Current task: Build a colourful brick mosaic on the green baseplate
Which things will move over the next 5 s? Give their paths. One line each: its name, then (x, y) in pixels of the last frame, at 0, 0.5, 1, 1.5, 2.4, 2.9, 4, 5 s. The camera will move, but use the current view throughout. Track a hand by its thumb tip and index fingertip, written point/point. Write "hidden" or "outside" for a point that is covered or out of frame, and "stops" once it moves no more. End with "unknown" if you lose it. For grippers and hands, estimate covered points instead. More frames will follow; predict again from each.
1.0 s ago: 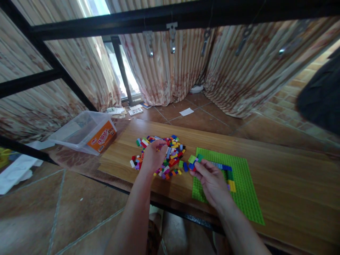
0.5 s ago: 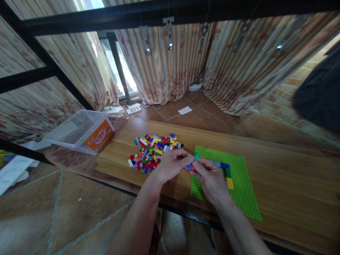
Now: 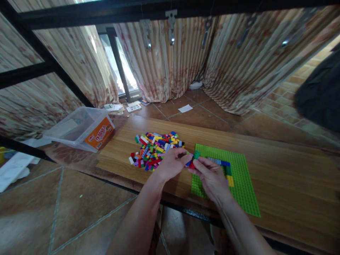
lime green brick: (190, 155) (183, 152) (178, 149) (179, 150) (182, 153) (186, 158) hidden hidden
blue brick: (189, 163) (177, 150) (183, 152) hidden hidden hidden (187, 161) (220, 157)
teal green brick: (197, 154) (186, 157) hidden hidden hidden hidden hidden hidden
small purple brick: hidden hidden (180, 144) (195, 155) (185, 153) (189, 159) hidden hidden
left hand: (193, 157)/(190, 162) (180, 146)/(177, 149) (185, 151)/(182, 150) (196, 155)/(195, 159) (186, 158)/(187, 157) (188, 162)/(189, 162) (175, 163)/(178, 164) (171, 155)/(177, 153)
right hand: (193, 161)/(193, 159) (186, 162)/(187, 157) (189, 163)/(188, 157) (195, 160)/(192, 155) (189, 161)/(187, 156) (190, 160)/(188, 158) (194, 165)/(190, 160) (222, 161)/(219, 156)

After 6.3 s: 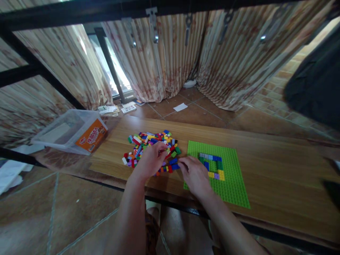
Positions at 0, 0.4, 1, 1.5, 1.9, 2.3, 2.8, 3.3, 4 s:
lime green brick: hidden (186, 159) (222, 157) (226, 160) (228, 159) (226, 164) (220, 168) stops
left hand: (167, 152)/(169, 151) (183, 158)/(186, 159) (192, 158)/(195, 156) (203, 167)/(205, 160) (206, 169)/(209, 162) (207, 167)/(213, 166) stops
right hand: (181, 163)/(177, 163) (184, 163)/(184, 155) (220, 160)/(220, 155) (222, 164)/(220, 159) (223, 161)/(223, 159) (223, 167)/(220, 161) (218, 171)/(215, 165) (218, 172)/(216, 165) (221, 166)/(223, 159)

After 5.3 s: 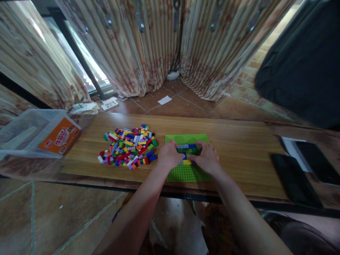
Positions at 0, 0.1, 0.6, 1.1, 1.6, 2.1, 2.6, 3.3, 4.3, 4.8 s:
left hand: (181, 155)/(177, 148) (181, 156)/(178, 148) (180, 154)/(177, 149) (182, 151)/(177, 149) (186, 152)/(184, 148) (185, 152)/(184, 149) (150, 133)/(154, 133) (122, 140)/(129, 135) (126, 134)/(128, 133) (126, 133)/(129, 131)
right hand: (189, 155)/(195, 144) (189, 155)/(195, 143) (193, 148)/(195, 142) (196, 147)/(196, 143) stops

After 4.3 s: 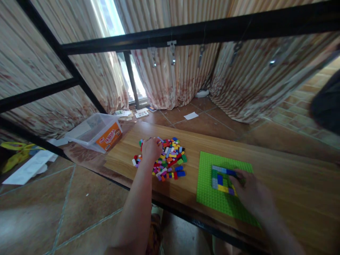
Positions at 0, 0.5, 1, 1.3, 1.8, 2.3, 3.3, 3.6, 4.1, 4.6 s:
long yellow brick: hidden hidden hidden hidden hidden (224, 165) (221, 172) (220, 172) (219, 172) hidden
right hand: (231, 175)/(233, 172) (234, 175)/(234, 171) (240, 174)/(240, 171) (240, 174)/(239, 172) (242, 173)/(240, 170) (236, 167)/(229, 166) (227, 175)/(223, 170) (227, 174)/(223, 168) (227, 171)/(232, 165) (225, 171)/(232, 165)

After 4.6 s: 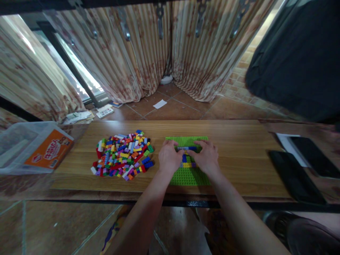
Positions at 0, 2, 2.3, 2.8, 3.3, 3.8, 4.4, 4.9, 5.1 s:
small orange brick: hidden hidden hidden hidden hidden (157, 149) (142, 145) (135, 143) (137, 144)
left hand: (181, 151)/(178, 146) (211, 167)/(206, 176) (210, 168)/(203, 179) (199, 167)/(193, 177) (152, 146)/(155, 144) (159, 151)/(161, 152) (144, 143)/(144, 143) (135, 143)/(136, 142) (138, 144)/(138, 143)
right hand: (188, 150)/(193, 143) (149, 173)/(149, 171) (140, 175)/(137, 170) (137, 174)/(135, 173) (150, 158)/(149, 153) (158, 154)/(158, 149) (158, 157)/(155, 155) (152, 159)/(147, 155) (150, 160)/(147, 158)

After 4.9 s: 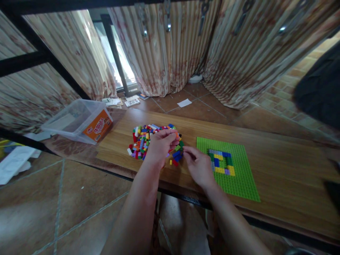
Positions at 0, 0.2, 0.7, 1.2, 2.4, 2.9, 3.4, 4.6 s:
small orange brick: (177, 135) (178, 135) (194, 145) (220, 154) hidden hidden hidden hidden
left hand: (178, 134)/(178, 134) (180, 136)/(179, 135) (196, 146)/(194, 144) (213, 157)/(216, 156) (213, 165)/(216, 159) (216, 170)/(219, 158) (218, 170)/(219, 159) (223, 175)/(220, 158)
right hand: (185, 153)/(180, 149) (186, 154)/(181, 151) (200, 150)/(196, 145) (224, 155)/(220, 154) (222, 159)/(220, 159) (230, 160)/(223, 159) (230, 163)/(220, 163) (243, 157)/(235, 155)

